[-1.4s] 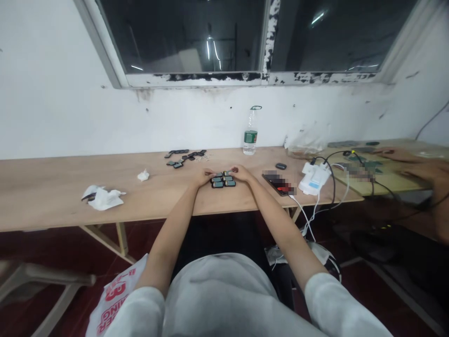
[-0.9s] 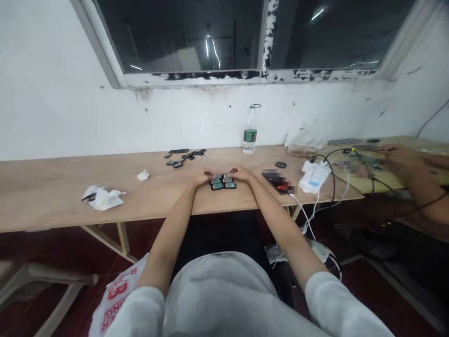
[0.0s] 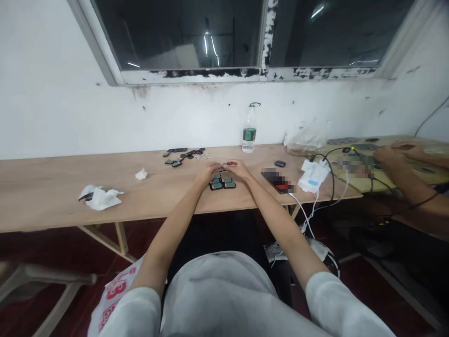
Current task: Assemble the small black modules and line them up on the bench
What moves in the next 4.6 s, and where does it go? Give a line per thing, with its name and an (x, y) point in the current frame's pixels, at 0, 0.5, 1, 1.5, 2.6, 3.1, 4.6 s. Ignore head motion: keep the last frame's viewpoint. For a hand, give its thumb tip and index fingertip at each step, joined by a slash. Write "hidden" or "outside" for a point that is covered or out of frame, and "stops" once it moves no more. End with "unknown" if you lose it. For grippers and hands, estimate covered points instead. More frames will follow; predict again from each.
left hand: (220, 169)/(223, 167) (216, 168)/(224, 165) (212, 164)/(215, 163) (207, 178)/(206, 174) (213, 172)/(212, 173) (216, 169)/(219, 166) (204, 167)/(203, 167)
right hand: (222, 165)/(224, 165) (224, 164)/(226, 163) (228, 165)/(227, 165) (230, 171)/(228, 172) unknown

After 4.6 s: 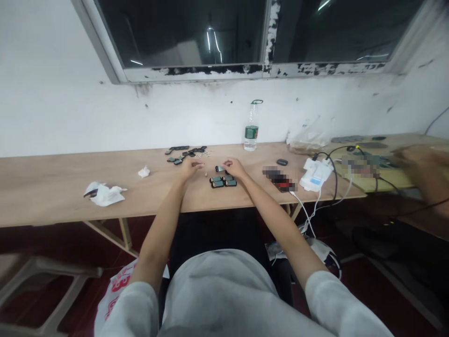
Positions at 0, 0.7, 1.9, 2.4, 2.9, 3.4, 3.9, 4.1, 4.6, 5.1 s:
small black module: (216, 179) (216, 179) (217, 178) (218, 168) (219, 170) (219, 170) (219, 168) (219, 171) (219, 173) (218, 175)
left hand: (206, 166)/(204, 165) (203, 181)/(203, 174) (210, 178)/(209, 176) (215, 170)/(214, 167) (217, 172)/(219, 170) (216, 172)/(218, 170) (217, 172)/(218, 169) (214, 169)/(217, 169) (214, 172)/(219, 171) (207, 190)/(208, 187)
right hand: (222, 165)/(222, 166) (219, 171)/(220, 172) (216, 177)/(216, 175) (217, 166)/(218, 164) (218, 166)/(218, 166) (218, 166)/(219, 165) (219, 165)/(219, 165) (218, 167)/(218, 167) (217, 167)/(218, 166) (216, 173)/(217, 172)

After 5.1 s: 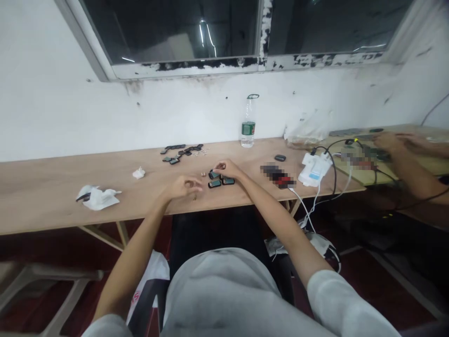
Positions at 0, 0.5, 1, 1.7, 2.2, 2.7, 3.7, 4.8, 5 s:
left hand: (204, 190)/(205, 187) (196, 191)/(197, 192) (201, 176)/(201, 175) (219, 167)/(220, 169) (225, 176)/(225, 177) (226, 177)/(227, 177) (226, 176)/(226, 177) (223, 175)/(225, 175) (222, 175)/(226, 173)
right hand: (213, 172)/(214, 171) (215, 173)/(215, 175) (227, 172)/(227, 173) (229, 177)/(232, 178) (228, 178)/(227, 176) (229, 177)/(227, 177) (227, 179)/(227, 179) (226, 169)/(229, 168) (226, 169)/(228, 168)

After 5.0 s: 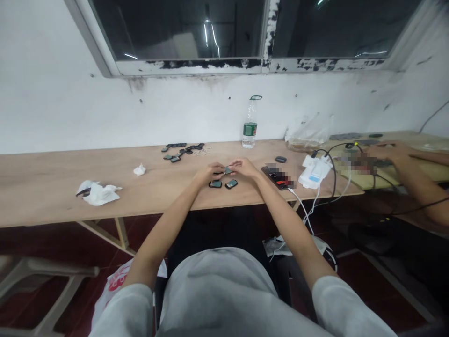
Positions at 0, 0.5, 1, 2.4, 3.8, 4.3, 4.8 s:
left hand: (223, 174)/(226, 172) (225, 173)/(227, 171) (209, 164)/(209, 164) (221, 185)/(221, 182) (220, 187)/(225, 184) (216, 180)/(219, 178) (197, 178)/(199, 179)

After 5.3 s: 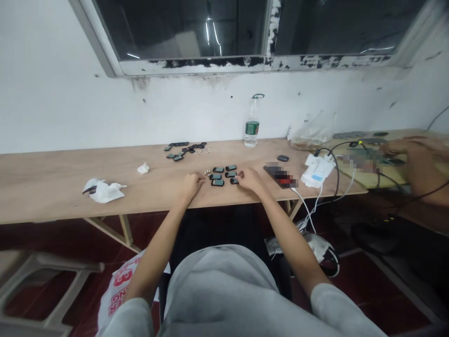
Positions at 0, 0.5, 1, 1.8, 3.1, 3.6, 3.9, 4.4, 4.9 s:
left hand: (205, 180)/(205, 180) (207, 179)/(207, 181) (216, 182)/(219, 177) (215, 183)/(217, 180) (213, 184)/(216, 184) (197, 173)/(199, 174) (198, 179)/(199, 180) (203, 179)/(202, 180) (193, 179)/(193, 178)
right hand: (235, 177)/(236, 179) (221, 188)/(219, 184) (222, 186)/(218, 181) (219, 180)/(221, 178) (218, 180)/(222, 177) (222, 181)/(222, 179) (219, 182)/(220, 184) (216, 185)/(216, 185) (244, 172)/(244, 177)

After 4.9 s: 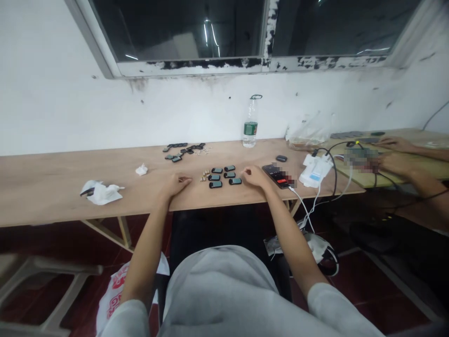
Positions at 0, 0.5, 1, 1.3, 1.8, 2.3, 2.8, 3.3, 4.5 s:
left hand: (192, 179)/(192, 179) (194, 181)/(195, 181) (194, 180)/(195, 179) (199, 183)/(203, 179) (201, 183)/(204, 180) (203, 182)/(206, 182) (200, 186)/(201, 186) (212, 183)/(214, 180) (214, 186)/(212, 180)
right hand: (243, 172)/(243, 177) (243, 176)/(244, 180) (243, 176)/(244, 180) (243, 177)/(244, 180) (226, 179)/(223, 178) (219, 188)/(216, 186) (218, 189)/(215, 183) (217, 182)/(216, 179) (216, 178)/(214, 177)

